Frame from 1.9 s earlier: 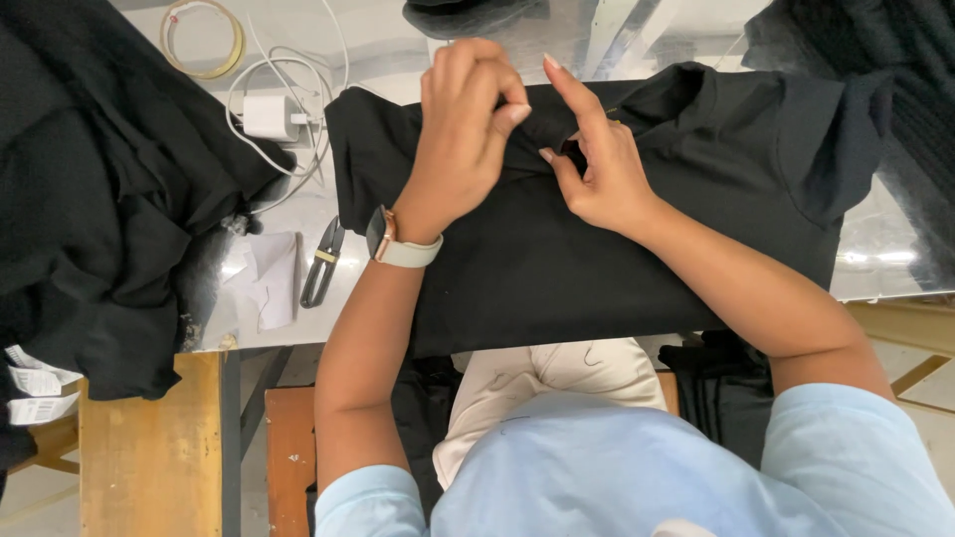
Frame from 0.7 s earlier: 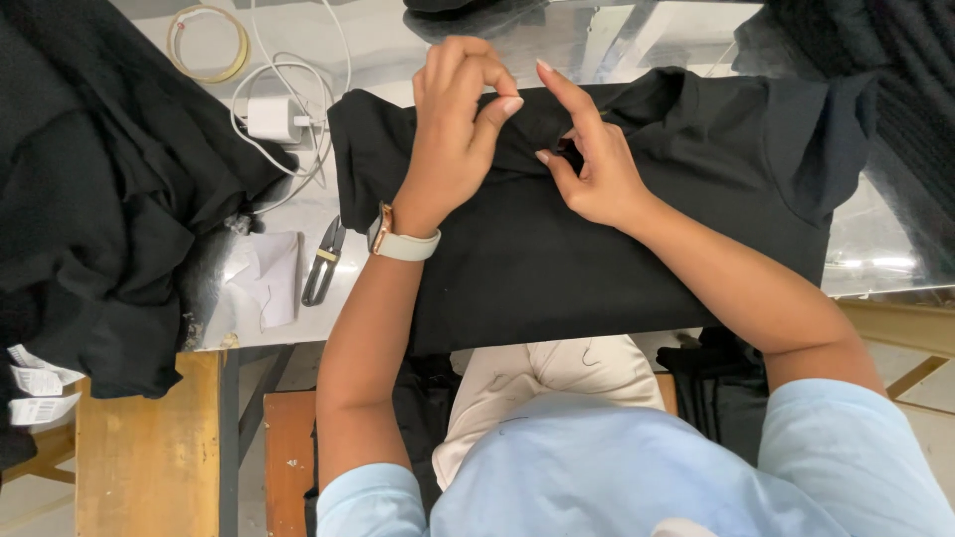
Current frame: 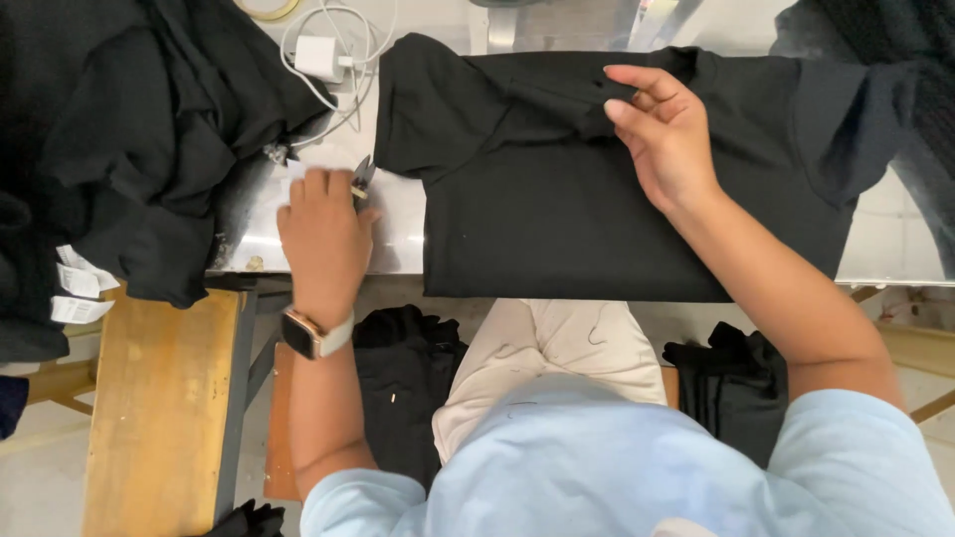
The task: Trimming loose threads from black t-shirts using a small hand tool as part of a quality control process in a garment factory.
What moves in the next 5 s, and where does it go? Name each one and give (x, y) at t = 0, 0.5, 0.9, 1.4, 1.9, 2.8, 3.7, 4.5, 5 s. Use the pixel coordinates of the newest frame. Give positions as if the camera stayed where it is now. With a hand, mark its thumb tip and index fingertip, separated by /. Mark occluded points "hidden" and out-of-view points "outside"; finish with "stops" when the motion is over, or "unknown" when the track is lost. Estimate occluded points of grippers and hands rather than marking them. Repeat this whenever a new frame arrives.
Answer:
black thread snips: (360, 188) (362, 215) (317, 211) (589, 95) (607, 97) (474, 35) (558, 6) outside (626, 31)
left hand: (368, 204)/(352, 182) (381, 220)/(354, 207) (334, 220)/(316, 213) (589, 114)/(575, 84) (598, 105)/(584, 86) (494, 67)/(481, 44) (567, 36)/outside (558, 12)/outside (640, 47)/(642, 22)
right hand: (609, 105)/(610, 73) (607, 110)/(636, 49) (613, 109)/(645, 48) (603, 128)/(636, 64) (606, 128)/(642, 62) (635, 96)/(647, 52) (698, 89)/(698, 55) (759, 40)/outside (742, 55)/(731, 26)

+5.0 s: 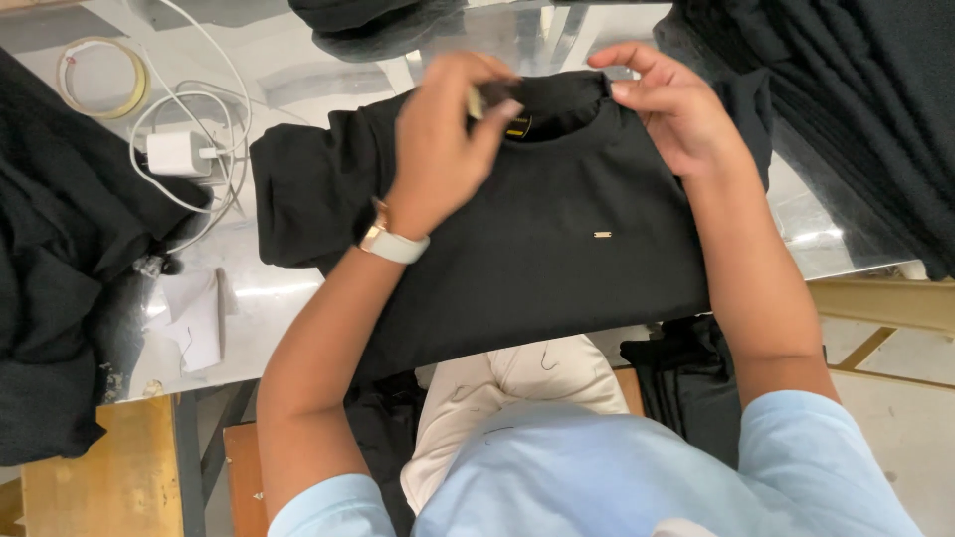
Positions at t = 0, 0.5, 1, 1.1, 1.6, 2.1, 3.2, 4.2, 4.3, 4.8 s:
black thread snips: (482, 100) (536, 122) (501, 97) (493, 91) (525, 112) (536, 113) (566, 111) (514, 92) (524, 94) (521, 108)
left hand: (507, 104)/(500, 82) (511, 130)/(537, 115) (481, 113)/(499, 91) (471, 108)/(488, 81) (534, 128)/(522, 101) (565, 131)/(536, 116) (570, 119)/(541, 121) (544, 102)/(519, 95) (550, 109)/(534, 94) (551, 118)/(535, 116)
right hand: (613, 91)/(598, 62) (587, 104)/(563, 86) (550, 134)/(556, 134) (548, 138)/(557, 138) (549, 123)/(555, 113) (583, 113)/(571, 118) (592, 91)/(604, 106) (576, 120)/(599, 90) (576, 127)/(598, 88) (607, 108)/(596, 85)

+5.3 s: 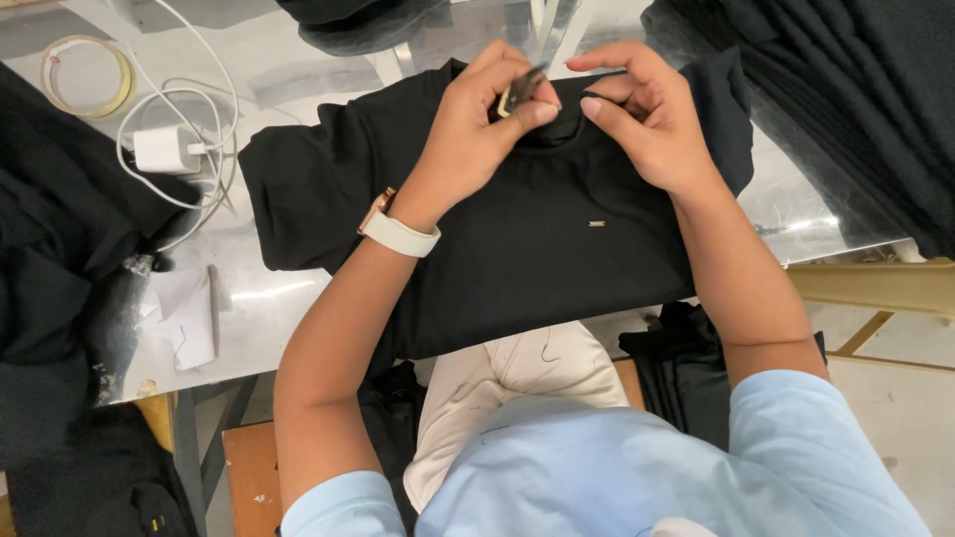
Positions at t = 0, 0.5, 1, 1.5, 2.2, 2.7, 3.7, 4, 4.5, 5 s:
black thread snips: (515, 94) (514, 103) (536, 105) (493, 91) (507, 93) (511, 94) (530, 121) (540, 120) stops
left hand: (556, 107)/(557, 106) (541, 111)/(513, 97) (546, 117)/(513, 107) (531, 111)/(506, 103) (530, 105)/(518, 100) (538, 107)/(527, 107) (549, 128)/(505, 119) stops
right hand: (586, 96)/(573, 69) (588, 97)/(576, 71) (585, 99)/(572, 72) (590, 102)/(590, 50) (577, 116)/(568, 84) (566, 129)/(565, 82) (584, 102)/(562, 64) stops

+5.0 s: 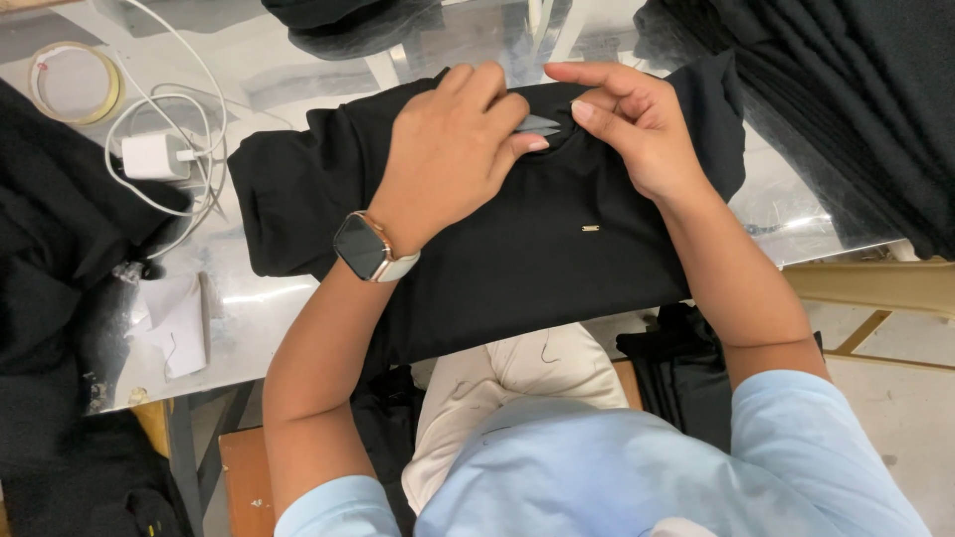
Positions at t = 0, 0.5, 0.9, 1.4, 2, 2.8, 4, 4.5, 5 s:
black t-shirt: (513, 221) (514, 221) (513, 220) (513, 220) (509, 218) (505, 227) (506, 222) (512, 252) (512, 253)
black thread snips: (531, 125) (506, 117) (508, 121) (490, 101) (510, 231) (549, 256) (497, 156) (429, 223) (400, 251)
left hand: (548, 129)/(497, 128) (517, 128)/(504, 122) (513, 117)/(525, 115) (499, 117)/(503, 106) (545, 245)/(512, 208) (559, 262)/(515, 246) (483, 192)/(468, 167) (435, 248)/(416, 231) (405, 272)/(411, 257)
right hand: (572, 106)/(551, 71) (552, 136)/(550, 97) (542, 135)/(555, 130) (538, 146)/(550, 141) (569, 243)/(576, 244) (568, 267)/(566, 260) (548, 327)/(559, 299) (494, 274)/(486, 221) (541, 209)/(589, 227)

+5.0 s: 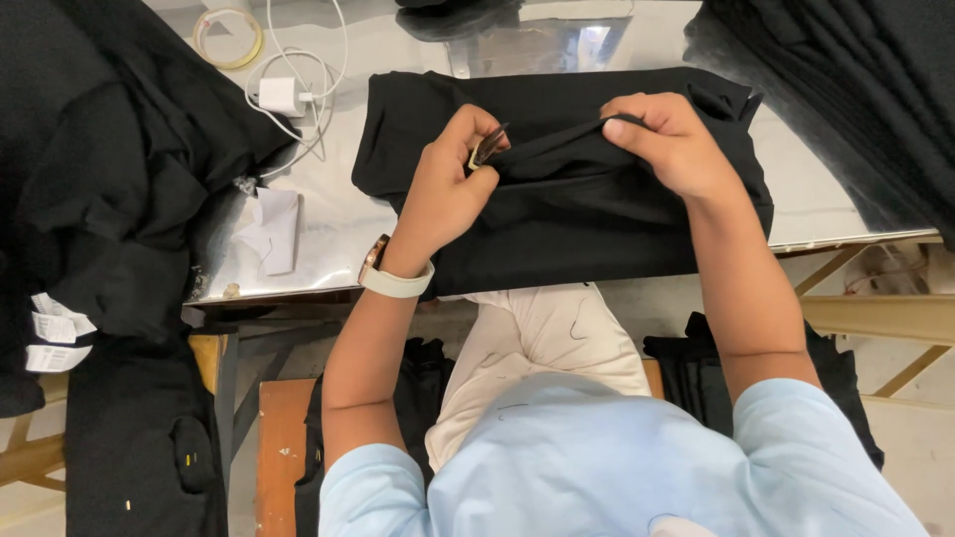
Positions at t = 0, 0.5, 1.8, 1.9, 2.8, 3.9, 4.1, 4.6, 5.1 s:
black t-shirt: (567, 186) (568, 184) (565, 187) (563, 187) (569, 190) (591, 174) (593, 178) (578, 172) (591, 180)
black thread snips: (483, 149) (479, 162) (563, 167) (536, 133) (551, 134) (615, 67) (626, 55) (686, 178) (579, 173)
left hand: (483, 172)/(492, 153) (486, 188)/(493, 153) (564, 158)/(566, 154) (560, 118)/(528, 142) (563, 123)/(549, 138) unknown
right hand: (603, 122)/(641, 145) (618, 114)/(651, 140) (685, 170)/(678, 138) (676, 168)/(677, 172) (685, 206)/(645, 184) (947, 104)/outside (865, 131)/(858, 152) (855, 122)/(876, 111) (776, 191)/(787, 99)

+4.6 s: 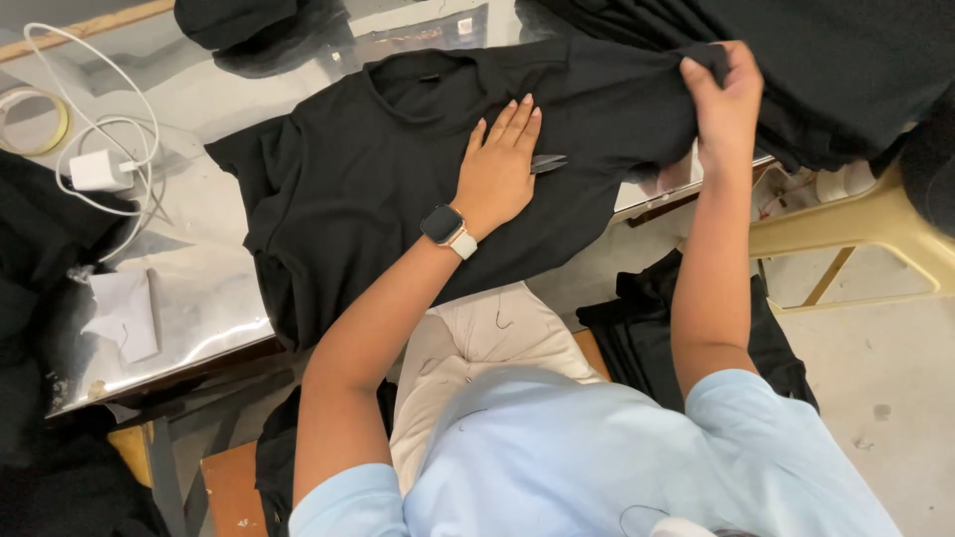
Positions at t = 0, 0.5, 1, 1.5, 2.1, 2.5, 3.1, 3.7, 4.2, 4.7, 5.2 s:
black t-shirt: (448, 179) (433, 195) (422, 198) (418, 194) (404, 198) stops
black thread snips: (542, 164) (396, 199) (437, 217) (285, 206) (170, 308) stops
left hand: (525, 166)/(540, 114) (416, 185)/(434, 167) (405, 204)/(435, 165) (289, 210)/(290, 187) (343, 263)/(331, 250) (469, 237)/(464, 246) (458, 225)/(462, 222) (447, 202)/(461, 228) (469, 231)/(469, 259) (458, 255)/(474, 250) (444, 276)/(463, 290)
right hand: (683, 75)/(697, 61) (574, 177)/(556, 87) (544, 147)/(509, 115) (516, 161)/(502, 136) (481, 201)/(485, 205) (495, 207)/(471, 186) (502, 199)/(511, 202) (492, 230)/(519, 232) (494, 269)/(488, 224) (495, 276)/(499, 270) (538, 176)/(541, 201)

